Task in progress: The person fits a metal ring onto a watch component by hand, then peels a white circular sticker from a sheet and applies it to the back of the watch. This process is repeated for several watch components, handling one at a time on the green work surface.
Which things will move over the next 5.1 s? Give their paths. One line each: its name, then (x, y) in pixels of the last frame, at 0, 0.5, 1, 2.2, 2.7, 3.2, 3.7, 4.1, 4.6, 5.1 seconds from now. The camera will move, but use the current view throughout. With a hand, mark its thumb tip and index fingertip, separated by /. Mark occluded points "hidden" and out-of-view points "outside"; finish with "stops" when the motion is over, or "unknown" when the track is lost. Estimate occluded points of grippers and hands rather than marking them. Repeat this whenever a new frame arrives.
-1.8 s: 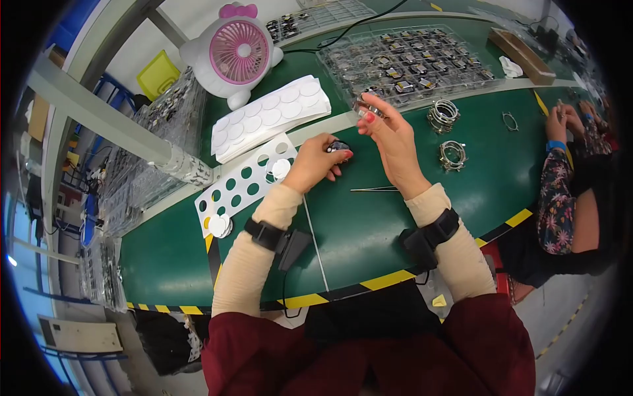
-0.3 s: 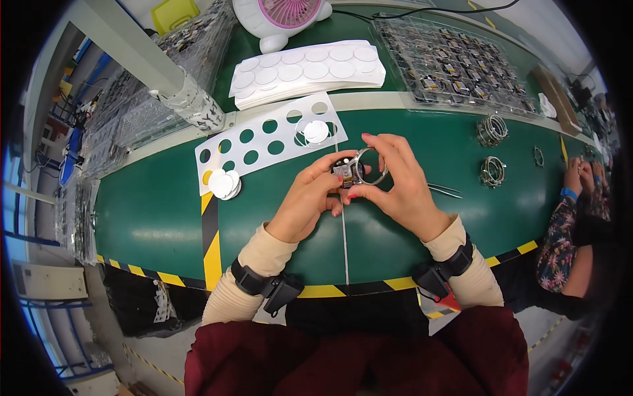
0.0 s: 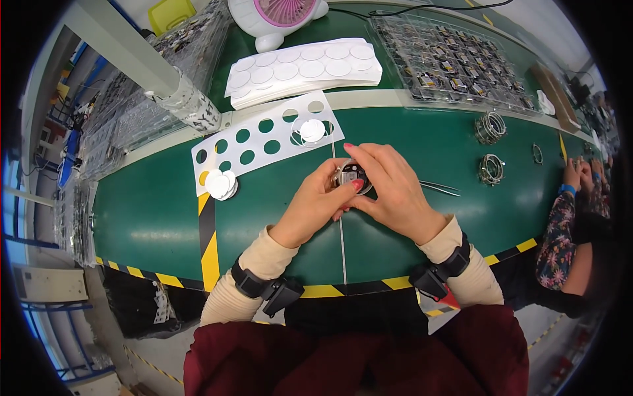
left hand: (351, 181)/(358, 168) (347, 175)/(353, 163) (344, 174)/(347, 164) (345, 181)/(351, 175) (344, 181)/(346, 173) (342, 180)/(347, 172) (339, 173)/(348, 168) (340, 169)/(354, 155) (358, 188)/(365, 171) (358, 191)/(362, 180)
right hand: (351, 196)/(352, 148) (348, 201)/(348, 154) (346, 203)/(350, 156) (343, 206)/(347, 164) (342, 212)/(345, 165) (342, 211)/(345, 166) (338, 208)/(343, 160) (361, 182)/(354, 161) (366, 169)/(359, 153) (360, 179)/(348, 170)

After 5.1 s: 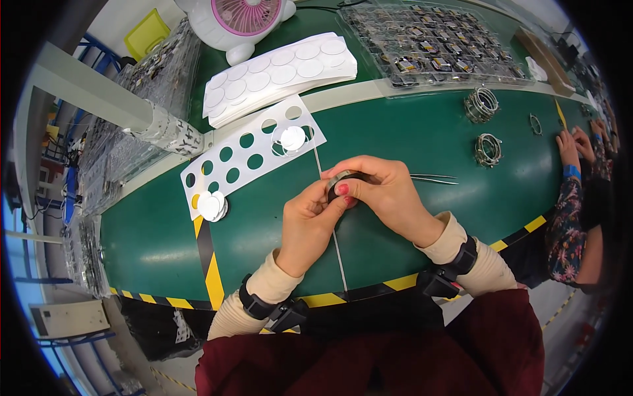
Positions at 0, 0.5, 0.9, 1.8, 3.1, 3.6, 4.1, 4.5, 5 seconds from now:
black round watch module: (345, 185) (336, 173) (335, 176) (297, 172) (326, 169) (481, 120) (524, 124) (499, 71) (491, 71)
metal watch ring: (344, 180) (343, 172) (335, 176) (297, 172) (326, 169) (481, 120) (524, 124) (499, 71) (491, 71)
left hand: (346, 196)/(349, 183) (326, 179)/(346, 168) (328, 183)/(336, 174) (305, 172)/(313, 173) (323, 167)/(326, 180) (348, 190)/(357, 177) (348, 192)/(357, 181) stops
right hand: (345, 184)/(332, 177) (349, 168)/(334, 154) (344, 172)/(333, 149) (322, 169)/(308, 164) (341, 164)/(340, 156) (501, 121)/(502, 111) (535, 130)/(533, 128) (508, 67)/(506, 65) (537, 108)/(542, 104)

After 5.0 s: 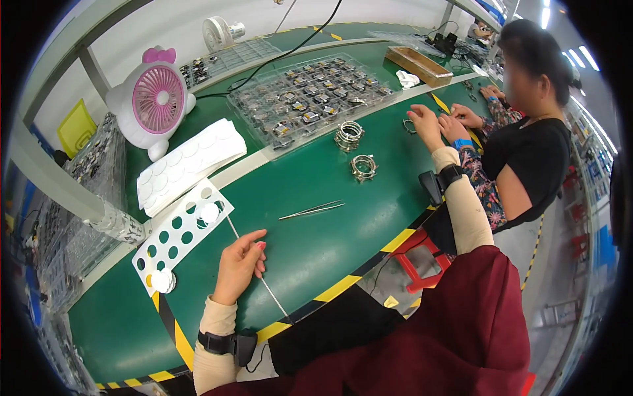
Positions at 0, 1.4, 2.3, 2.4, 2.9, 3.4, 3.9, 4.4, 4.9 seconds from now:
stack of metal watch rings: (363, 167) (338, 167) (269, 169) stops
metal tweezers: (312, 210) (312, 210) (312, 210) (312, 210) (313, 188) (333, 186) stops
bunch of white backing discs: (162, 280) (162, 280) (162, 280) (162, 280) (162, 280) (165, 281) (155, 281) (134, 225) (197, 216)
left hand: (260, 244)/(266, 234) (251, 247)/(256, 237) (261, 245)/(267, 234) (264, 243)/(270, 232) (261, 246)/(266, 242) (170, 281)/(161, 273) (149, 287)/(151, 280) (130, 241)/(129, 232) (152, 256)/(151, 249)
right hand: (407, 111)/(411, 105) (344, 186)/(348, 180) (269, 177)/(274, 163) (274, 177)/(278, 161) (320, 197)/(319, 187) (218, 225)/(213, 218) (225, 226)/(219, 219) (227, 226)/(221, 218) (224, 235)/(214, 221)

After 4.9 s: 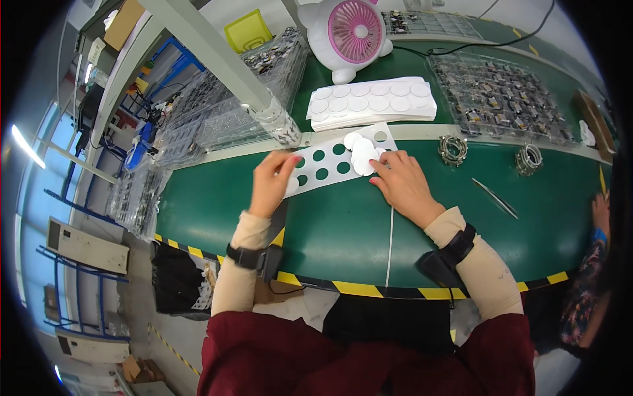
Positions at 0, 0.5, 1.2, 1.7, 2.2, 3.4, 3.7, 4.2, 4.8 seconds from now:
white backing disc: (292, 185) (288, 186) (238, 160) (349, 157) hidden hidden hidden hidden hidden
sheet of white round stickers: hidden (371, 101) (371, 101) (368, 99) (366, 83) (380, 249) (393, 229) stops
white round sticker: hidden hidden hidden hidden hidden hidden hidden (435, 221) (407, 170)
metal watch ring: hidden hidden hidden hidden hidden hidden hidden (420, 139) (381, 177)
left hand: (295, 165)/(297, 158) (283, 200)/(288, 190) (234, 169)/(236, 163) (343, 171)/(352, 162) (326, 183)/(330, 174) (389, 245)/(388, 220) (414, 197)/(403, 183) (423, 132)/(416, 134) (368, 164)/(394, 165)

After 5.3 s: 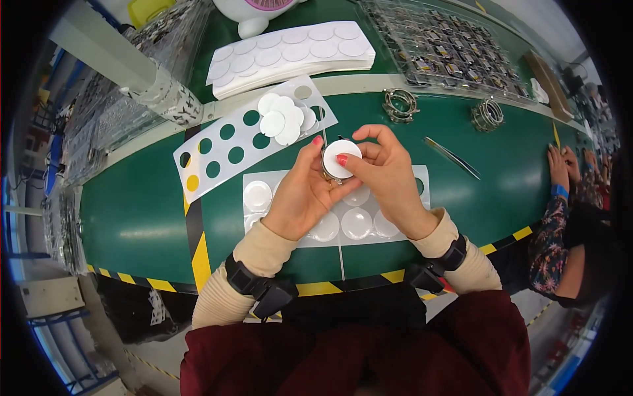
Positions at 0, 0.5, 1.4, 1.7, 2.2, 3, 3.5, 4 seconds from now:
white round sticker: (342, 158) (343, 161) (347, 171) (349, 169) (348, 172) (299, 83) (292, 115) (292, 115)
metal watch ring: (338, 164) (341, 166) (347, 173) (349, 171) (348, 173) (330, 153) (337, 158) (342, 160)
left hand: (316, 137)/(341, 144) (318, 140)/(342, 147) (329, 147)/(351, 153) (326, 148)/(350, 154) (327, 150)/(351, 153) (307, 134)/(323, 147) (311, 137)/(336, 136) (316, 140)/(341, 143)
right hand: (345, 159)/(352, 139) (343, 162)/(351, 144) (333, 164)/(335, 153) (334, 167)/(331, 157) (340, 167)/(333, 150) (318, 85)/(321, 73) (325, 153)/(319, 129) (339, 151)/(328, 136)

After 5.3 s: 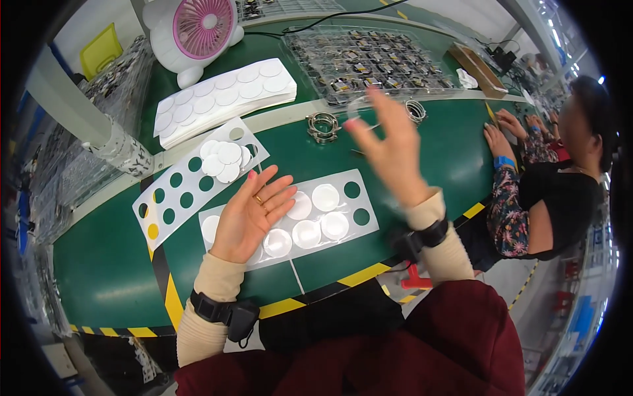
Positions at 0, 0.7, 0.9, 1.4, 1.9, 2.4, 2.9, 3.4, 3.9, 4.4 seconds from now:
metal watch ring: (364, 112) (417, 113) stops
white round sticker: (325, 197) (332, 202) (326, 213) (331, 237) (334, 191) (290, 171) (285, 184) (286, 187) (289, 188) (289, 191)
metal watch ring: hidden hidden hidden hidden (294, 134) (282, 182) (285, 192) stops
left hand: (255, 173)/(280, 170) (297, 233)/(284, 220) (299, 235)/(283, 220) (311, 130)/(307, 130) (287, 131)/(289, 135) (257, 167)/(284, 165) (265, 169)/(289, 171) stops
right hand: (354, 127)/(372, 95) (335, 212)/(323, 185) (331, 227)/(310, 202) (332, 243)/(329, 233) (331, 196)/(330, 188) (297, 163)/(293, 166) (288, 181)/(295, 169) (289, 186)/(297, 172) (282, 185)/(284, 175) (280, 190)/(276, 180)

